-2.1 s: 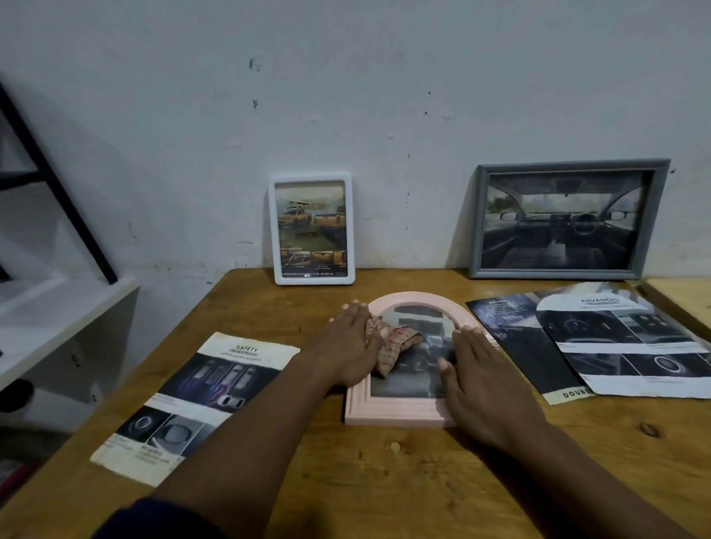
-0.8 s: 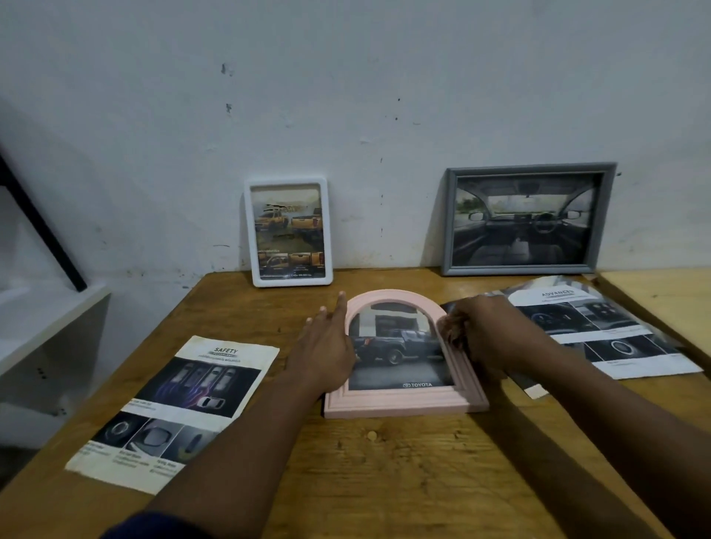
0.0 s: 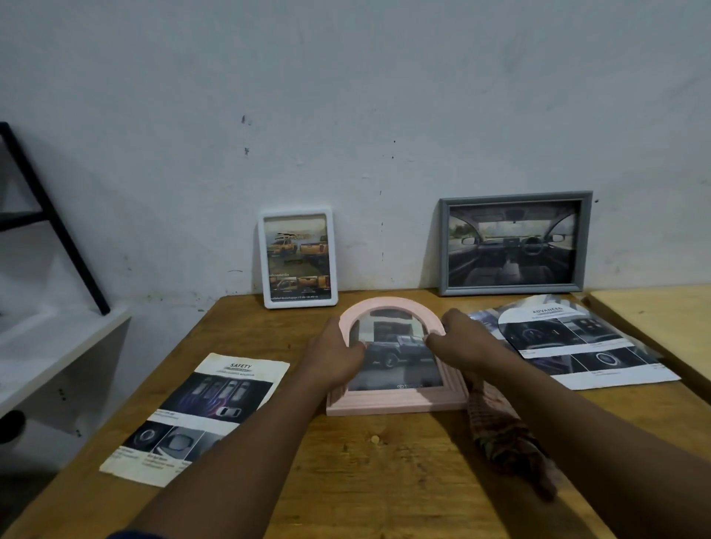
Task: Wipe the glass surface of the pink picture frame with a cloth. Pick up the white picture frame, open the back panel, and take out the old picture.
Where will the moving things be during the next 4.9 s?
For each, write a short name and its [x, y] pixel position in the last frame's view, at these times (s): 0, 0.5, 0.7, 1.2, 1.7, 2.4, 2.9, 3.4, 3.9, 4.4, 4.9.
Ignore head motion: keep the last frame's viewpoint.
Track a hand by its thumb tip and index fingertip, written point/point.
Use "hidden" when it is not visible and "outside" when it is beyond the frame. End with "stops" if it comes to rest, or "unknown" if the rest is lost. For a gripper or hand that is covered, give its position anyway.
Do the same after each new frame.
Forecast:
pink arched picture frame: [393, 353] [389, 261] [396, 248] [391, 245] stops
white picture frame: [298, 258] [298, 258] [298, 258] [298, 258] [298, 258] [298, 259] [339, 279] [409, 324] [388, 360] [400, 376] [401, 375]
brown back panel with stand: hidden hidden hidden hidden hidden hidden hidden hidden [385, 359] [400, 375] [400, 374]
car picture with DOUBLE CAB print: [298, 259] [298, 259] [298, 259] [298, 259] [298, 259] [299, 260] [339, 280] hidden hidden hidden hidden
left hand: [366, 341]/[355, 317] [371, 289]/[336, 247] [379, 277]/[349, 237] [380, 272]/[355, 235] [330, 273]/[306, 238] [292, 283]/[260, 254] [322, 293]/[308, 288] [357, 245]/[352, 266] [342, 281]/[346, 300] [373, 328]/[352, 309] [369, 326]/[339, 314]
right hand: [425, 336]/[439, 323] [426, 291]/[438, 256] [429, 275]/[439, 243] [417, 271]/[430, 240] [369, 269]/[369, 248] [320, 276]/[327, 260] [369, 271]/[376, 250] [398, 292]/[408, 266] [399, 336]/[410, 322] [400, 338]/[416, 320] [373, 340]/[406, 318]

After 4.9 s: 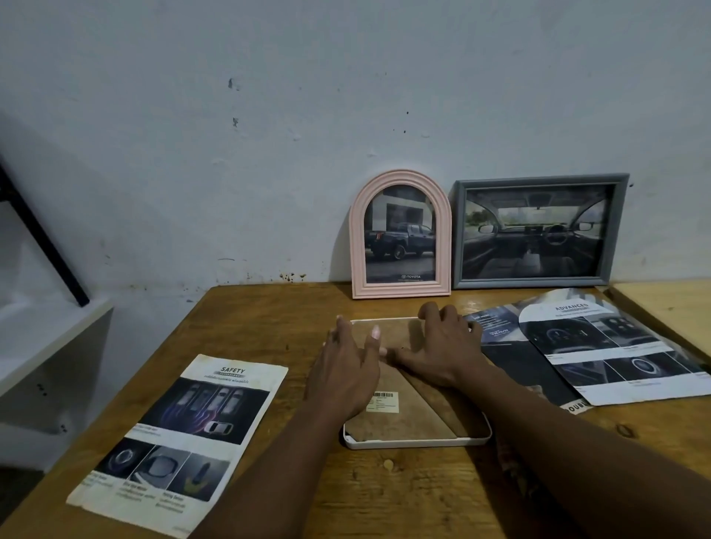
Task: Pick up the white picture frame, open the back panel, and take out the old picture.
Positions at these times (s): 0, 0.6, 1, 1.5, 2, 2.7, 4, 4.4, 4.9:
white picture frame: [413, 383] [414, 385] [415, 384] [414, 385] [413, 401] [404, 371] stops
brown back panel with stand: [413, 382] [414, 380] [414, 377] [412, 372] [407, 362] [408, 338] [534, 305] [537, 340] [536, 360]
left hand: [379, 330]/[343, 312] [376, 327]/[343, 314] [371, 322]/[344, 306] [368, 318]/[340, 296] [371, 306]/[353, 304] [378, 313]/[352, 288] [500, 312]/[478, 257] [503, 345]/[485, 286] [502, 358]/[484, 303]
right hand: [383, 345]/[418, 317] [380, 348]/[421, 307] [380, 348]/[419, 293] [418, 288]/[445, 273] [450, 275]/[456, 276] [426, 298]/[431, 268] [529, 293]/[526, 267] [527, 327]/[523, 310] [525, 340]/[521, 324]

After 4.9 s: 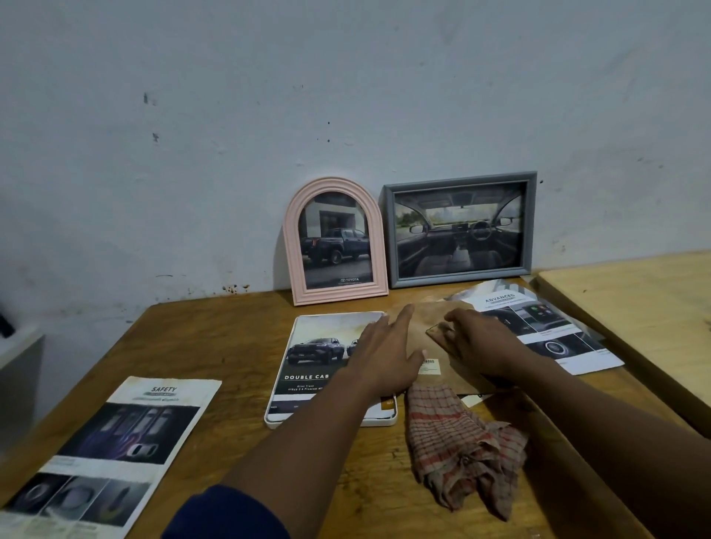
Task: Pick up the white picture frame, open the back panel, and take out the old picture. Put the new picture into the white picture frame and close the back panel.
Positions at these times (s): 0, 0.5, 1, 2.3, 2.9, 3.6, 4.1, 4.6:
car picture with DOUBLE CAB print: [328, 366] [333, 364] [315, 354] [542, 334] [500, 358] stops
car picture with SAFETY print: [109, 456] [109, 456] [109, 456] [109, 456] [109, 456] [174, 427] [317, 339] [331, 364]
left hand: [426, 350]/[410, 300] [308, 347]/[294, 315] [297, 341]/[280, 313] [515, 335]/[492, 324] [305, 339]/[291, 309] [132, 409]/[116, 381] [268, 334]/[256, 303] [298, 358]/[298, 346]
right hand: [447, 331]/[445, 316] [349, 350]/[362, 310] [335, 326]/[327, 284] [537, 322]/[529, 312] [319, 326]/[316, 308] [180, 422]/[178, 365] [328, 309]/[312, 282] [336, 354]/[336, 340]

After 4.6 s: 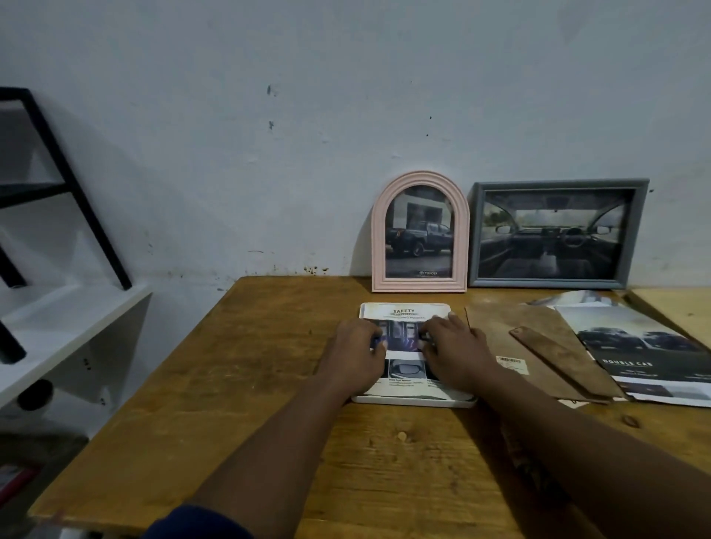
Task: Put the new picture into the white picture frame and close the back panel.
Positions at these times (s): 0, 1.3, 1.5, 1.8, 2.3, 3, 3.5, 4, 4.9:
white picture frame: [410, 353] [419, 350] [420, 350] [415, 351] [417, 352] [416, 353] [415, 351] [420, 345] [396, 346]
brown back panel with stand: [538, 351] [513, 317] [461, 321] [418, 349] [417, 349] [417, 349] [415, 348] [420, 343] [347, 390]
left hand: [384, 339]/[382, 329] [386, 326]/[384, 320] [380, 316]/[380, 313] [375, 312]/[373, 305] [373, 317]/[369, 307] [387, 328]/[378, 318] [394, 330]/[384, 314] [396, 325]/[380, 301] [368, 274]/[365, 288]
right hand: [420, 341]/[417, 328] [503, 307]/[507, 298] [446, 313]/[451, 300] [410, 340]/[408, 318] [424, 321]/[438, 315] [418, 318]/[427, 312] [417, 317]/[422, 314] [457, 297]/[459, 293] [434, 313]/[435, 313]

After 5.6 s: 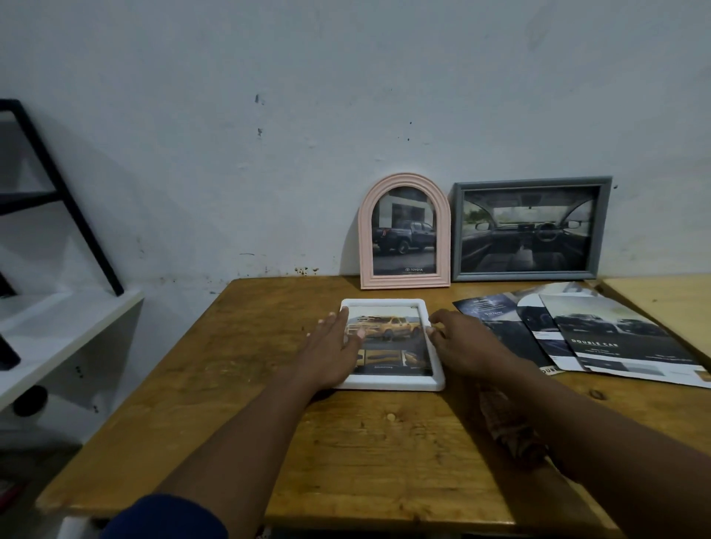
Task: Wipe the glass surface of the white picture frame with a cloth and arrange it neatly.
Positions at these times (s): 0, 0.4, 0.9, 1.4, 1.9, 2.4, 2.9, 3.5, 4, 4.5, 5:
red checked cloth: [511, 428] [579, 433] [482, 369] [351, 319] [355, 311] [405, 313] [369, 332] [388, 340] [399, 345] [369, 369] [425, 358]
car picture with SAFETY print: [388, 343] [391, 343] [388, 344] [383, 357] [387, 361] [371, 353] [391, 363] [405, 333] [383, 338] [391, 340] [391, 346]
left hand: [360, 330]/[344, 305] [370, 347]/[352, 318] [353, 318]/[341, 297] [345, 325]/[328, 287] [351, 323]/[328, 293] [352, 319]/[332, 299] [351, 315]/[327, 295] [347, 317]/[326, 298] [347, 317]/[327, 300] stops
right hand: [427, 326]/[429, 317] [468, 393]/[464, 360] [455, 319]/[452, 298] [356, 312]/[348, 300] [361, 321]/[353, 302] [371, 343]/[395, 313] [381, 336]/[369, 300] [353, 364]/[359, 317] [387, 378]/[393, 348] [387, 378]/[363, 367] [436, 347]/[422, 359]

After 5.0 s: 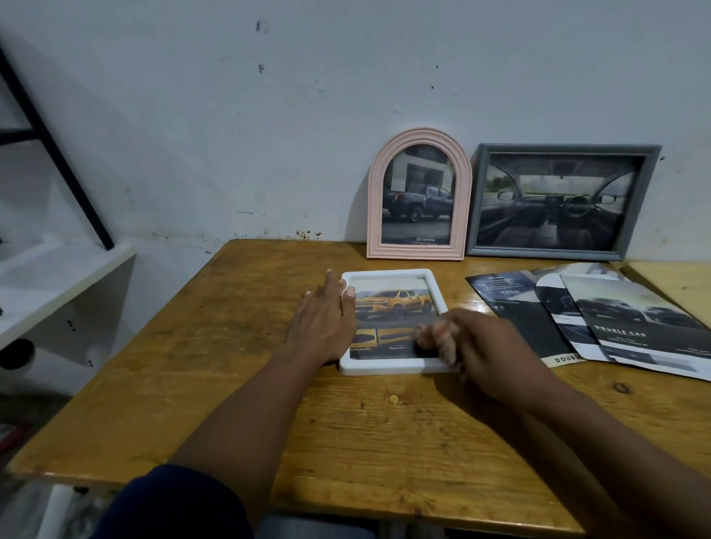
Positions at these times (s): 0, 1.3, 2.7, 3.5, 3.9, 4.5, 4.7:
red checked cloth: [440, 339] [370, 363] [358, 286] [418, 285] [482, 358] [487, 387] [487, 387]
white picture frame: [397, 320] [400, 319] [401, 321] [402, 320] [400, 319] [390, 310] [351, 250]
car picture with SAFETY print: [397, 320] [401, 317] [388, 338] [400, 320] [400, 319] [390, 310] [351, 250]
left hand: [351, 289]/[333, 270] [351, 283]/[339, 278] [343, 265]/[326, 237] [364, 298]/[357, 258] [365, 287]/[347, 251] [365, 284]/[352, 266] [325, 242]/[307, 217]
right hand: [450, 326]/[433, 338] [350, 377]/[349, 330] [376, 287]/[364, 269] [435, 289]/[428, 281] [489, 340]/[468, 337] [413, 293]/[425, 272] [377, 254]/[393, 213]

